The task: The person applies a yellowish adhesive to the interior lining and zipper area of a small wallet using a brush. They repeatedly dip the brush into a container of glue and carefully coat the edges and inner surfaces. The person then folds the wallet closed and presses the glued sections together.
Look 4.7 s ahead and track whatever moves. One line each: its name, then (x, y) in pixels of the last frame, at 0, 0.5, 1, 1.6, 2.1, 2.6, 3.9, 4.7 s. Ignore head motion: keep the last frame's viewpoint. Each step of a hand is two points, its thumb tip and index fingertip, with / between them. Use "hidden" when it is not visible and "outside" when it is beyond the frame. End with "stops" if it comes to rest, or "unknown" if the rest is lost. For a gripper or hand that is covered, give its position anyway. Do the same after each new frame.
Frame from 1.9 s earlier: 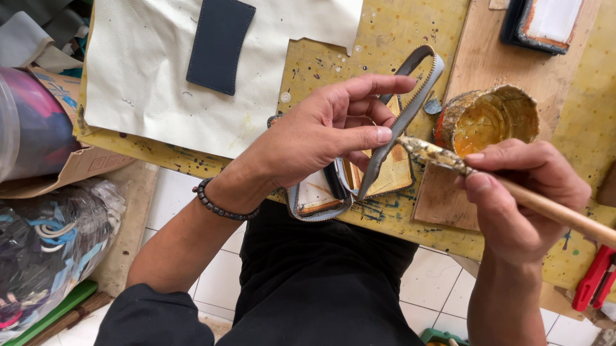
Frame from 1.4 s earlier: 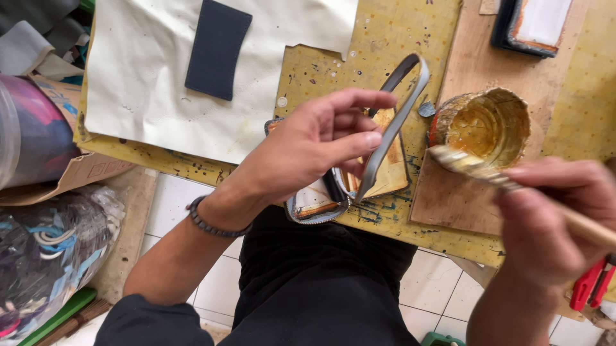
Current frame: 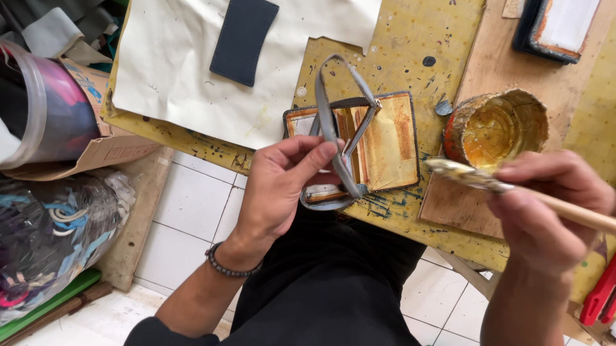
wooden-handled glue brush: (531, 197) (467, 173) (475, 182) (476, 166) (574, 179) (580, 167) (462, 176) (409, 187)
left hand: (332, 149)/(341, 141) (334, 136)/(346, 143) (338, 134)/(349, 140) (344, 139)/(353, 145) (355, 198)/(355, 165) (335, 170)/(339, 164) (335, 158)/(344, 163) (329, 151)/(334, 154)
right hand: (511, 196)/(507, 173) (414, 169)/(417, 156) (411, 175)/(414, 169) (420, 156)/(430, 147) (548, 162)/(557, 151) (573, 162)/(574, 152) (407, 176)/(409, 169) (379, 193)/(401, 159)

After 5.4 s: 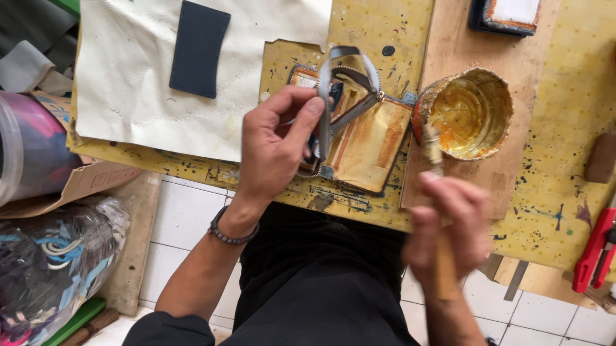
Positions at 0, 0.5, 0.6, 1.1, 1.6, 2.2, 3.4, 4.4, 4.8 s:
wooden-handled glue brush: (439, 213) (540, 154) (535, 152) (433, 156) (411, 138) (411, 151) (538, 180) (496, 176) (482, 169)
small wallet with grey zipper: (346, 130) (335, 127) (338, 128) (335, 126) (330, 126) (330, 126) (342, 124) (347, 116) (340, 118)
orange tin can of glue: (463, 114) (463, 114) (463, 114) (463, 114) (463, 114) (463, 114) (463, 114) (522, 136) (495, 132)
left hand: (320, 105)/(328, 104) (303, 148)/(303, 135) (304, 142)/(302, 135) (297, 130)/(304, 130) (296, 129)/(302, 129) (294, 128)/(301, 126) (317, 172)/(311, 152) (309, 144)/(305, 140) (311, 149)/(310, 142)
right hand: (425, 204)/(430, 177) (529, 131)/(525, 129) (522, 129)/(516, 123) (390, 154)/(390, 135) (366, 138)/(368, 123) (366, 151)/(368, 142) (536, 164)/(517, 148) (480, 150)/(493, 145) (454, 151)/(482, 137)

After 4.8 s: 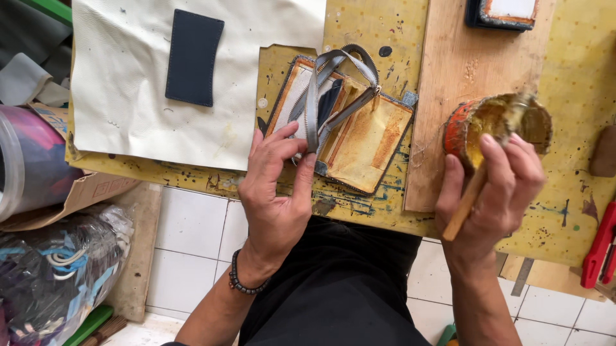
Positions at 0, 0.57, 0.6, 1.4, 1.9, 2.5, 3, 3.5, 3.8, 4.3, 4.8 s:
wooden-handled glue brush: (485, 171) (385, 210) (389, 207) (360, 225) (569, 204) (546, 189) (414, 157) (409, 161) (407, 163) (489, 178) (570, 197)
small wallet with grey zipper: (339, 124) (341, 119) (342, 120) (361, 158) (358, 159) (348, 158) (341, 158) (337, 158) (338, 158) (344, 153) (339, 152)
left hand: (311, 157)/(309, 149) (315, 138)/(313, 130) (313, 136)/(311, 128) (345, 120)/(346, 102) (310, 129)/(309, 119) (299, 125)/(303, 123) (296, 119)/(301, 119) (296, 120)/(302, 120) (296, 120)/(302, 120) (300, 154)/(292, 129) (301, 146)/(294, 132)
right hand: (456, 154)/(485, 139) (360, 206)/(381, 182) (360, 205)/(383, 180) (325, 225)/(350, 206) (533, 167)/(541, 164) (545, 188)/(530, 172) (376, 149)/(377, 137) (367, 153)/(372, 147) (366, 154)/(369, 149) (477, 170)/(470, 146) (551, 163)/(561, 165)

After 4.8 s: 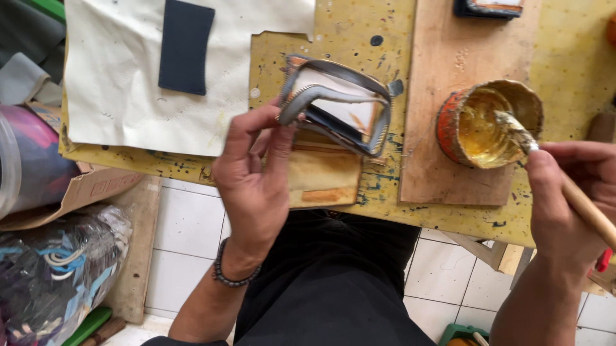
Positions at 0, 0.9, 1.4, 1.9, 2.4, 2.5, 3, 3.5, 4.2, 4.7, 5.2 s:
wooden-handled glue brush: (560, 181) (555, 165) (481, 171) (477, 168) (471, 180) (480, 181) (555, 170) (570, 163) (507, 179) (500, 178) (496, 175)
small wallet with grey zipper: (327, 135) (353, 165) (354, 170) (354, 169) (355, 168) (353, 167) (359, 160) (349, 162) (363, 171) (361, 166) (361, 166)
left hand: (290, 129)/(282, 115) (370, 102)/(367, 104) (380, 111)/(376, 106) (386, 107)/(381, 107) (386, 107)/(384, 108) (387, 108)/(384, 107) (341, 127)/(371, 104) (348, 129)/(371, 113) (382, 123)/(408, 90) stops
right hand: (541, 148)/(551, 150) (546, 156)/(538, 144) (438, 150)/(448, 139) (429, 146)/(441, 141) (416, 158)/(426, 163) (432, 162)/(440, 162) (519, 144)/(527, 149) (562, 154)/(553, 142) (478, 169)/(487, 158) (459, 166)/(469, 159) (457, 162)/(470, 157)

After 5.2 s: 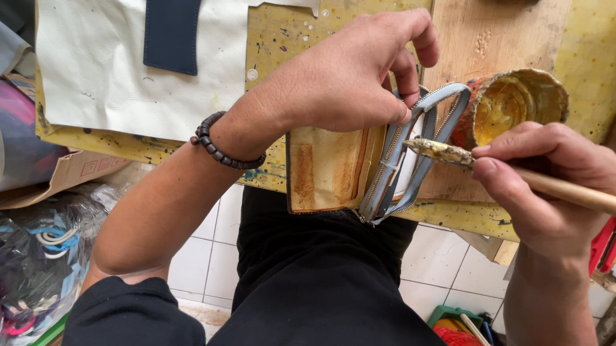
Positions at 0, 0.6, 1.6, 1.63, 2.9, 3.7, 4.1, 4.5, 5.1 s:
wooden-handled glue brush: (518, 176) (524, 171) (532, 179) (536, 175) (594, 161) (591, 166) (599, 172) (595, 173) (577, 181)
small wallet with grey zipper: (369, 160) (372, 159) (373, 157) (373, 157) (351, 116) (353, 113) (353, 114) (360, 114) (351, 117)
left hand: (396, 111)/(427, 71) (404, 123)/(429, 78) (403, 125)/(426, 87) (403, 126)/(426, 86) (312, 95)/(318, 72) (333, 199)/(372, 163) (364, 83)/(366, 20) (362, 65)/(364, 76) (355, 122)/(343, 93)
right hand: (475, 158)/(490, 154) (486, 152)/(502, 146) (494, 143)/(511, 147) (501, 143)/(519, 146) outside/(584, 134) (612, 150)/(581, 142) (615, 147)/(585, 139) (589, 151)/(586, 140) (563, 138)/(561, 129)

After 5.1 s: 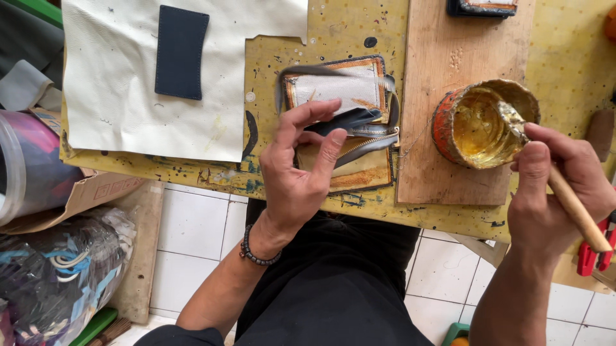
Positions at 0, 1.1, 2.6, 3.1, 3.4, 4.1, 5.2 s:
wooden-handled glue brush: (553, 177) (563, 186) (580, 161) (522, 177) (438, 169) (417, 169) (580, 145)
small wallet with grey zipper: (338, 127) (374, 117) (356, 138) (352, 151) (352, 147) (344, 149) (355, 124)
left hand: (341, 132)/(329, 107) (331, 69)/(344, 73) (313, 160)/(314, 150) (313, 179)/(313, 162) (309, 176)/(312, 159) (305, 181)/(313, 161) (318, 154)/(325, 144)
right hand: (536, 138)/(534, 130) (536, 145)/(538, 143) (582, 158)/(566, 146) (516, 180)/(497, 165) (385, 161)/(391, 146) (360, 160)/(364, 154) (564, 141)/(561, 130)

